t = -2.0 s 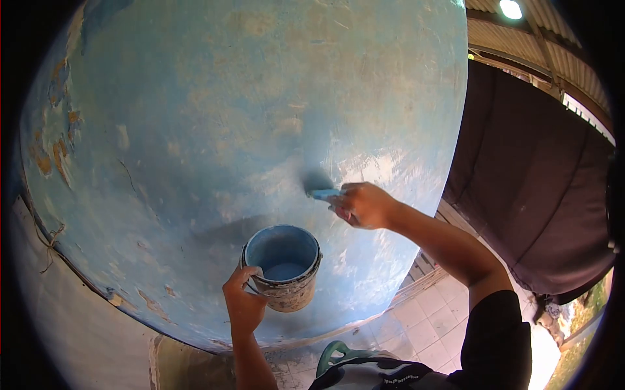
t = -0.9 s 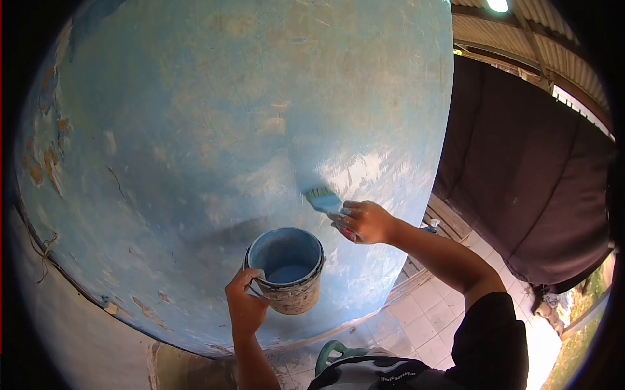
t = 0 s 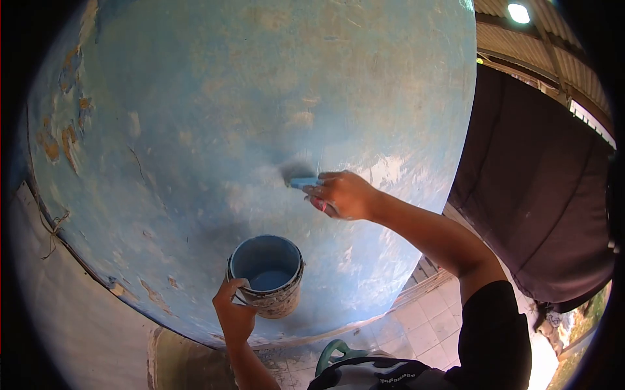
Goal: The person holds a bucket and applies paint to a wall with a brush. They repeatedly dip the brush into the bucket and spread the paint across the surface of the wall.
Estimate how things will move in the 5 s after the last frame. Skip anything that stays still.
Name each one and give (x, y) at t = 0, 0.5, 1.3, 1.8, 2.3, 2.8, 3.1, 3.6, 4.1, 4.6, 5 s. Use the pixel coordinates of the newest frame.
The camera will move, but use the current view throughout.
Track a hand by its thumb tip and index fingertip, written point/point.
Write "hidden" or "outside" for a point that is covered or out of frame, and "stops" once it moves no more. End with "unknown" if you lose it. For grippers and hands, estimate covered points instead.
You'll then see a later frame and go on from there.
paint-splattered small bucket: (267, 275) (259, 282) (257, 283) (247, 281) (258, 280) (257, 277) (249, 283) (258, 285) (267, 285) (275, 280) (295, 273)
blue paintbrush with red handle tip: (311, 186) (300, 229) (300, 198) (306, 238) (307, 206) (292, 171) (286, 240) (308, 212) (327, 193) (331, 255) (347, 223)
left hand: (265, 297)/(244, 283) (258, 306)/(239, 292) (257, 305)/(241, 295) (253, 305)/(237, 298) (262, 305)/(246, 297) (260, 303)/(242, 295) (255, 307)/(238, 300) (262, 308)/(246, 301) (270, 307)/(255, 299) (277, 302)/(263, 293) (292, 295)/(279, 285)
right hand: (320, 204)/(307, 190) (308, 241)/(297, 231) (314, 216)/(298, 204) (319, 258)/(317, 253) (317, 236)/(310, 220) (302, 200)/(289, 182) (299, 258)/(294, 251) (319, 239)/(308, 224) (337, 227)/(323, 211) (338, 271)/(334, 266) (352, 245)/(346, 233)

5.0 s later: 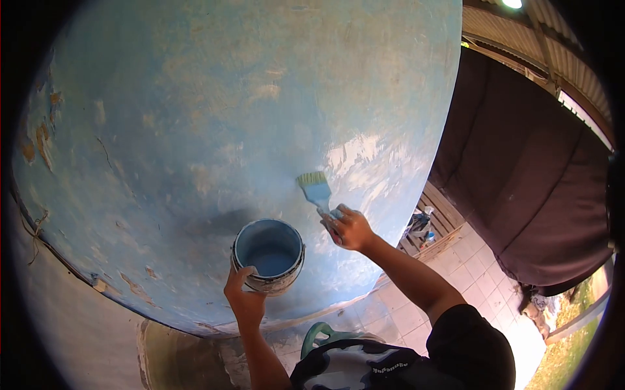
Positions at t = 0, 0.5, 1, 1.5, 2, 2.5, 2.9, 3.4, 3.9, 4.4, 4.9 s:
paint-splattered small bucket: (269, 256) (282, 246) (271, 240) (250, 250) (243, 258) (234, 257) (222, 258) (214, 270) (205, 285) (200, 293) (202, 290)
blue paintbrush with red handle tip: (321, 202) (342, 175) (293, 240) (274, 261) (259, 249) (250, 245) (244, 162) (248, 149) (244, 202) (248, 243) (225, 215)
left hand: (266, 279)/(252, 269) (279, 273)/(264, 263) (275, 279)/(267, 277) (258, 285)/(254, 289) (254, 295)/(234, 287) (243, 294)/(224, 284) (227, 282)/(211, 274) (218, 293)/(203, 284) (214, 304)/(196, 298) (209, 311)/(194, 308) (212, 310)/(193, 304)
right hand: (328, 225)/(320, 212) (349, 195)/(342, 181) (309, 254)/(293, 243) (292, 267)/(274, 264) (278, 269)/(261, 255) (266, 265)/(252, 251) (251, 190)/(243, 168) (252, 179)/(244, 156) (256, 220)/(245, 208) (259, 256)/(255, 250) (235, 241)/(228, 229)

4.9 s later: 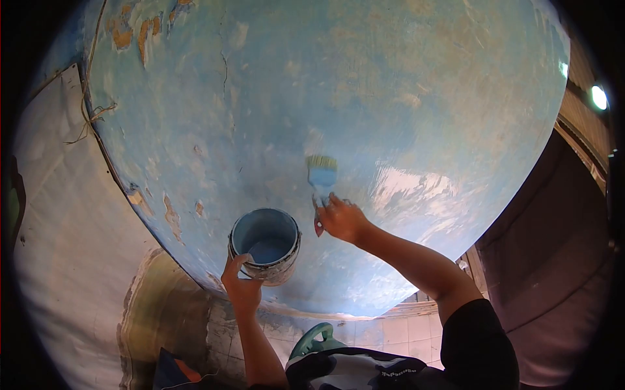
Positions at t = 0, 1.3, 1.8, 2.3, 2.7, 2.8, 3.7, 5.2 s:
paint-splattered small bucket: (266, 247) (266, 257) (267, 253) (261, 250) (259, 253) (261, 252) (282, 247) (297, 213)
blue paintbrush with red handle tip: (321, 188) (312, 191) (335, 123) (326, 139) (331, 149) (344, 131) (346, 221) (321, 223)
left hand: (266, 269)/(249, 256) (265, 281)/(251, 267) (267, 275)/(254, 264) (263, 273)/(248, 263) (259, 276)/(244, 265) (262, 274)/(247, 262) (279, 270)/(268, 257) (297, 249)/(295, 249)
right hand: (319, 215)/(318, 202) (315, 206)/(308, 196) (339, 140)/(338, 125) (323, 153)/(323, 139) (336, 160)/(333, 146) (344, 147)/(343, 134) (344, 238)/(340, 231) (325, 237)/(318, 227)

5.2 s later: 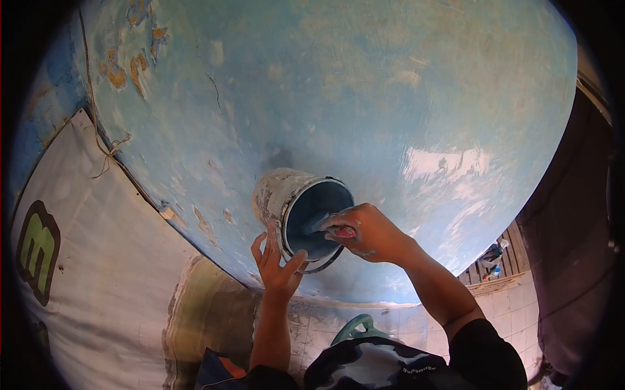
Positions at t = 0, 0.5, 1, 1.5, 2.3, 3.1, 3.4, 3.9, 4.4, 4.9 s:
paint-splattered small bucket: (305, 216) (315, 212) (372, 189) (504, 82) (438, 43) (439, 37) (415, 40) (429, 29) (426, 27) (412, 29)
blue paintbrush with red handle tip: (327, 225) (342, 207) (443, 145) hidden (508, 1) outside (511, 53) (487, 0) hidden outside
left hand: (309, 252)/(305, 253) (317, 250)/(308, 248) (365, 233)/(333, 199) (468, 78)/(469, 39) (405, 22)/outside (400, 23)/outside (368, 30)/outside (385, 21)/outside (385, 18)/outside (376, 33)/outside
right hand: (332, 239)/(325, 229) (347, 223)/(343, 212) (462, 151)/(452, 147) unknown

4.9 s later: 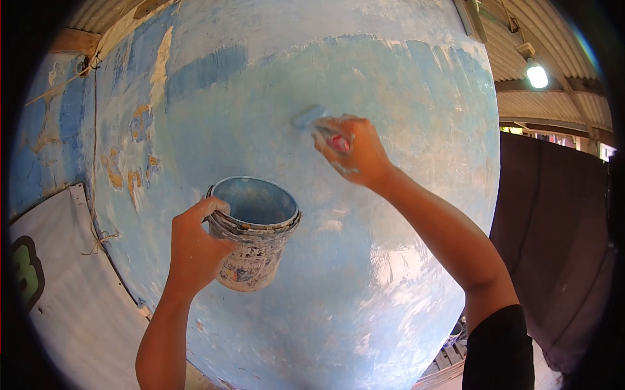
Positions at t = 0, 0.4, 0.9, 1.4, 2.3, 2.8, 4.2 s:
paint-splattered small bucket: (252, 232) (249, 229) (258, 228) (283, 225) (299, 241) (343, 216) (385, 194)
blue paintbrush with red handle tip: (319, 127) (319, 173) (363, 107) (367, 124) (313, 258) (401, 170) (426, 63)
left hand: (227, 242)/(225, 216) (224, 245)/(219, 219) (228, 234)/(225, 205) (260, 258)/(244, 234) (283, 287)/(266, 274) (319, 213)/(308, 184) (369, 172)/(357, 153)
right hand: (316, 150)/(318, 139) (325, 193)/(320, 178) (361, 104)/(365, 101) (364, 125)/(369, 121) (313, 263)/(319, 256) (414, 173)/(407, 170) (429, 67)/(427, 64)

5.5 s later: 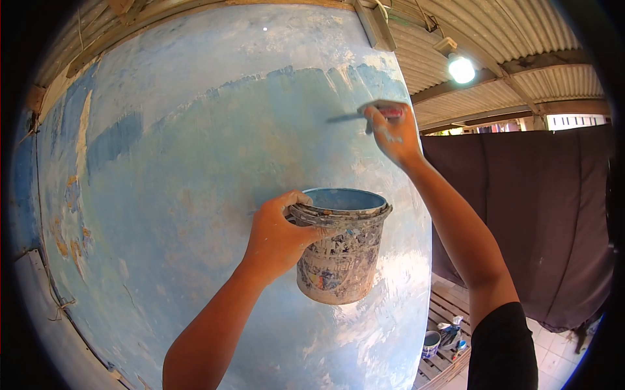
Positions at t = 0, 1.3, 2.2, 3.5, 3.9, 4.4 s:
paint-splattered small bucket: (339, 245) (328, 250) (319, 262) (330, 286) (342, 292) (330, 297)
blue paintbrush with red handle tip: (362, 115) (397, 143) (391, 176) (406, 204) (404, 185) (388, 196)
left hand: (327, 233)/(315, 211) (307, 242)/(292, 216) (302, 257)/(288, 228) (307, 288)/(297, 265) (321, 294)/(315, 270) (306, 305)/(302, 284)
right hand: (366, 110)/(362, 115) (404, 141)/(400, 140) (397, 176)/(392, 179) (416, 207)/(408, 205) (416, 186)/(407, 183) (397, 196)/(387, 198)

